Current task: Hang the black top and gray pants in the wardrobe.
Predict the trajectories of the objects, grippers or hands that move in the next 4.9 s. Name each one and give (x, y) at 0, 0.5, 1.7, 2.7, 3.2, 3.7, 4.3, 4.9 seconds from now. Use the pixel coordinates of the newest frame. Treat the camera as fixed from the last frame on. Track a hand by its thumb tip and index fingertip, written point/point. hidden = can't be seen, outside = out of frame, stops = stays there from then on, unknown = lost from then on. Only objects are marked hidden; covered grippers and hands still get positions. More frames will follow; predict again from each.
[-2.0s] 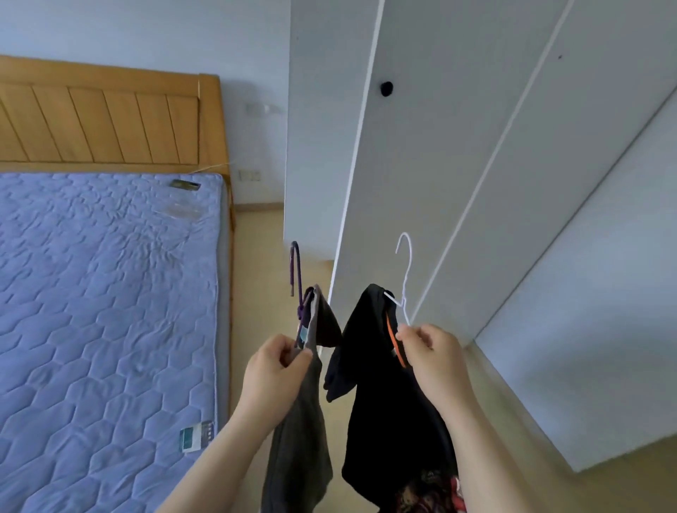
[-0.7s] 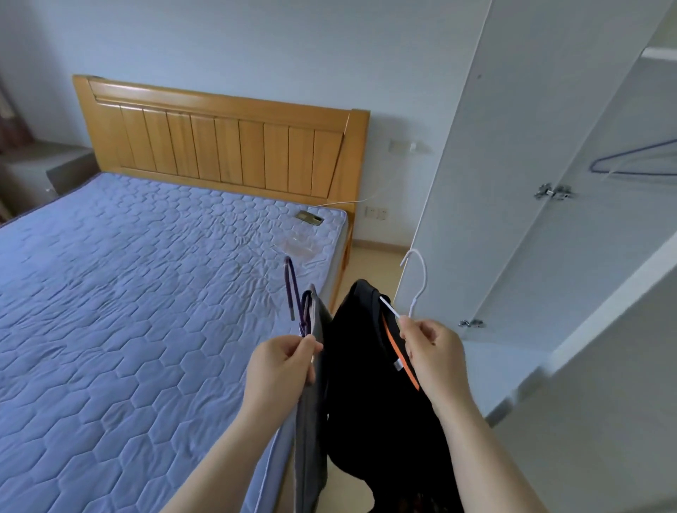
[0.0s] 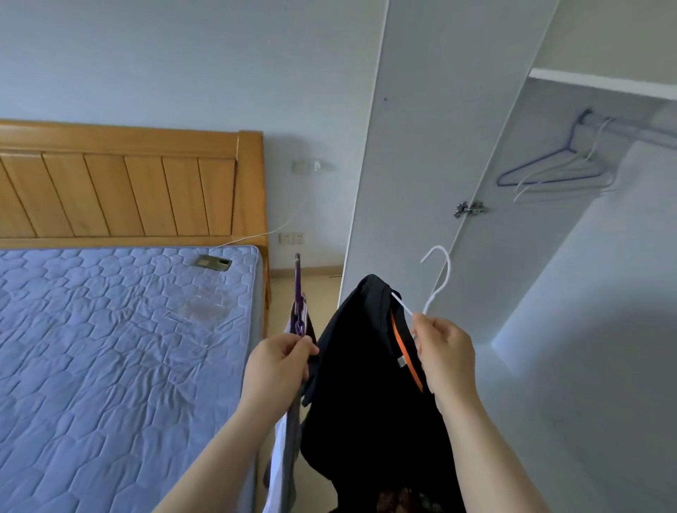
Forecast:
black floral top on white hanger: (379, 413) (408, 364) (525, 348) (562, 307) (570, 289) (566, 299) (567, 287) (566, 276)
gray pants on dark purple hanger: (287, 434) (346, 307) (475, 240) (498, 209) (503, 212) (506, 212) (498, 205) (457, 217)
left hand: (305, 337)/(318, 354) (364, 261)/(372, 269) (493, 216)/(493, 224) (525, 185)/(524, 193) (525, 186)/(524, 194) (526, 184)/(527, 192) (519, 184)/(520, 190) (486, 208)/(481, 209)
right hand: (419, 316)/(424, 343) (455, 261)/(457, 280) (580, 223)/(574, 235) (621, 176)/(611, 184) (633, 157)/(619, 166) (630, 169)/(624, 180) (607, 163)/(624, 159) (524, 209)/(522, 207)

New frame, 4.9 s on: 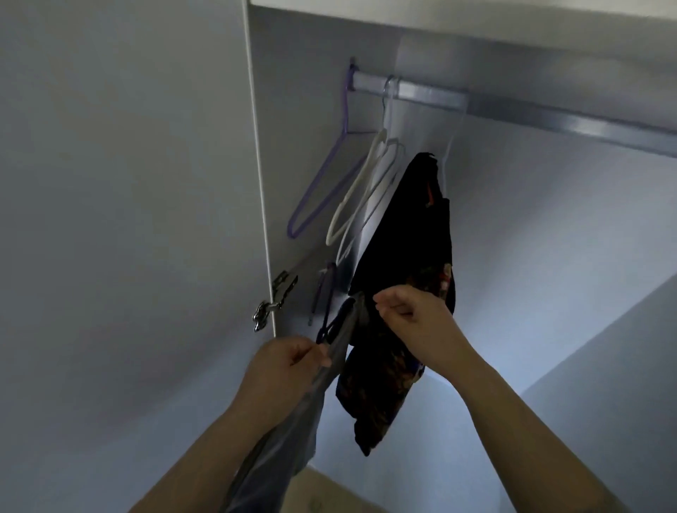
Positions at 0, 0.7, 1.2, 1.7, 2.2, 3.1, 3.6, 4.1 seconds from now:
black floral top on white hanger: (402, 270) (402, 270) (402, 270) (402, 270) (402, 270) (411, 327) (395, 312) (403, 308)
gray pants on dark purple hanger: (293, 428) outside hidden hidden outside outside (614, 348) (563, 288)
left hand: (325, 346)/(328, 376) outside outside (518, 503)/outside (521, 462)/(533, 474) (467, 280)/(469, 274) (410, 273)/(424, 272) (405, 274)/(420, 272)
right hand: (382, 307)/(371, 298) outside outside outside outside (614, 335)/(594, 342) (553, 280)/(535, 275) (544, 194)/(528, 196)

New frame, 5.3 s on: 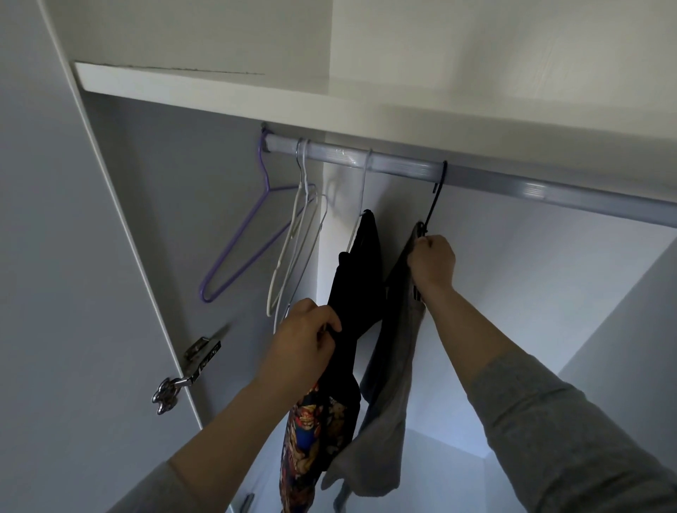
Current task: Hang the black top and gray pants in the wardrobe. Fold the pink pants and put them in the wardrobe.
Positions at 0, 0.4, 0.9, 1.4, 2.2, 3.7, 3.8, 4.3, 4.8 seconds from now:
black floral top on white hanger: (338, 365) (340, 359) (334, 358) (303, 351) hidden hidden hidden hidden hidden
gray pants on dark purple hanger: (388, 370) (392, 369) (323, 353) (323, 353) hidden hidden hidden hidden hidden
left hand: (322, 333)/(338, 329) (322, 333)/(340, 328) (328, 339)/(345, 323) (404, 406)/(413, 395) unknown
right hand: (427, 244)/(420, 250) (427, 252)/(418, 254) (428, 292)/(439, 280) (509, 425)/(526, 405) unknown

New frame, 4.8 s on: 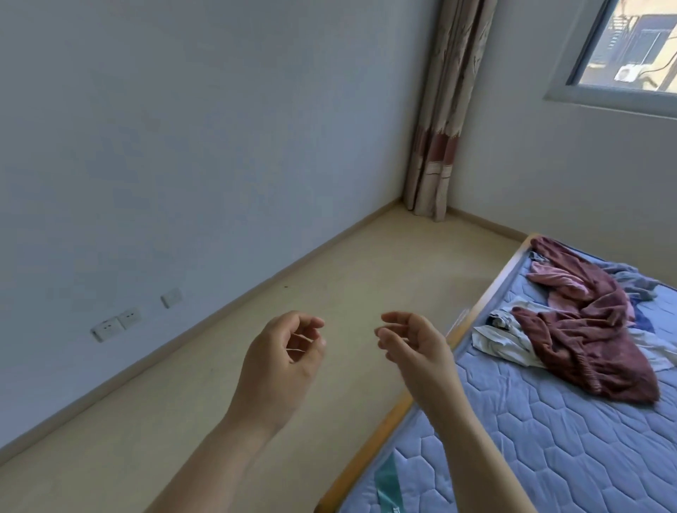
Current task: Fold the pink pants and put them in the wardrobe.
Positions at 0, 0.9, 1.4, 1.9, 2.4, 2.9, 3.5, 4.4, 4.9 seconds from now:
left hand: (322, 337)/(326, 328) (314, 189)/(317, 183) (386, 183)/(388, 178) (454, 180)/(457, 174) (499, 177)/(503, 172) (552, 196)/(556, 194) (564, 224)/(568, 228) (554, 286)/(558, 290) (536, 312)/(551, 323)
right hand: (381, 332)/(380, 318) (358, 219)/(362, 213) (420, 211)/(425, 207) (484, 211)/(488, 210) (515, 206)/(517, 204) (571, 230)/(573, 228) (570, 257)/(572, 256) (543, 301)/(542, 300) (533, 319)/(538, 322)

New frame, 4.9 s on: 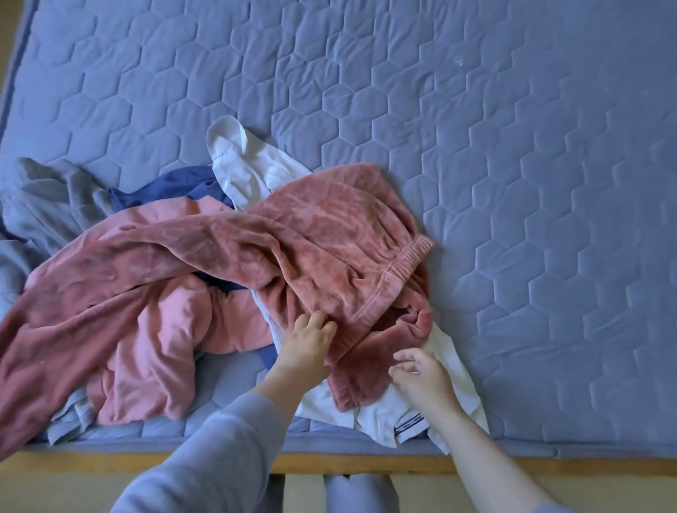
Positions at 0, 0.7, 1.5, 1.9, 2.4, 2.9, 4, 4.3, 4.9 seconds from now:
dusty pink velour pants: (280, 264) (255, 263) (168, 231) hidden hidden hidden hidden hidden hidden
left hand: (333, 363)/(333, 326) (324, 317)/(305, 320) unknown
right hand: (390, 372)/(391, 360) (380, 352)/(377, 331) unknown

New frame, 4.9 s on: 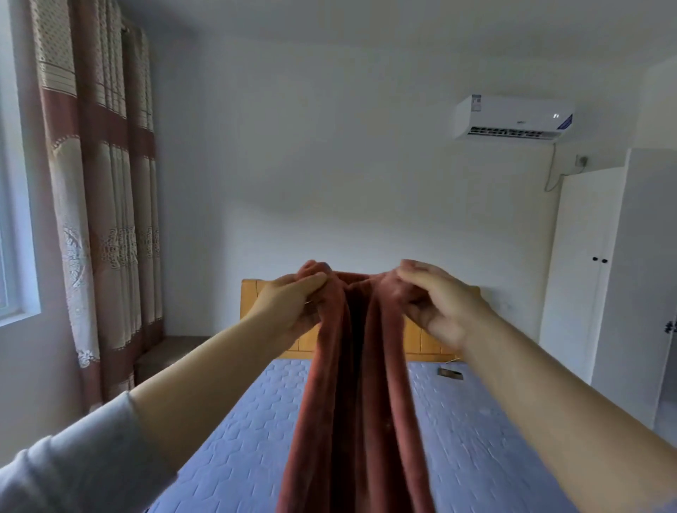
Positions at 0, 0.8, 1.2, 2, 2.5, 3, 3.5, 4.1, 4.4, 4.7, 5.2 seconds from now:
dusty pink velour pants: (358, 397) (341, 417) (332, 419) (337, 385) (305, 382) (277, 400) (298, 416) (293, 404) (306, 406) (335, 427) (451, 480)
left hand: (324, 279)/(330, 278) (342, 337)/(340, 315) (308, 321)/(324, 308) (301, 300)/(320, 281) (266, 289)/(281, 270) (287, 312)/(290, 263) (287, 277)/(276, 273) (290, 258)/(275, 255) (296, 260)/(284, 255) (286, 280)/(272, 279) (375, 366)/(367, 368)
right hand: (396, 273)/(394, 266) (349, 334)/(348, 311) (351, 373)/(352, 349) (352, 306)/(380, 266) (343, 303)/(332, 301) (290, 296)/(283, 290) (328, 368)/(333, 370) (360, 400)/(356, 427) (364, 407)/(346, 423) (408, 410)/(412, 402) (540, 459)/(543, 450)

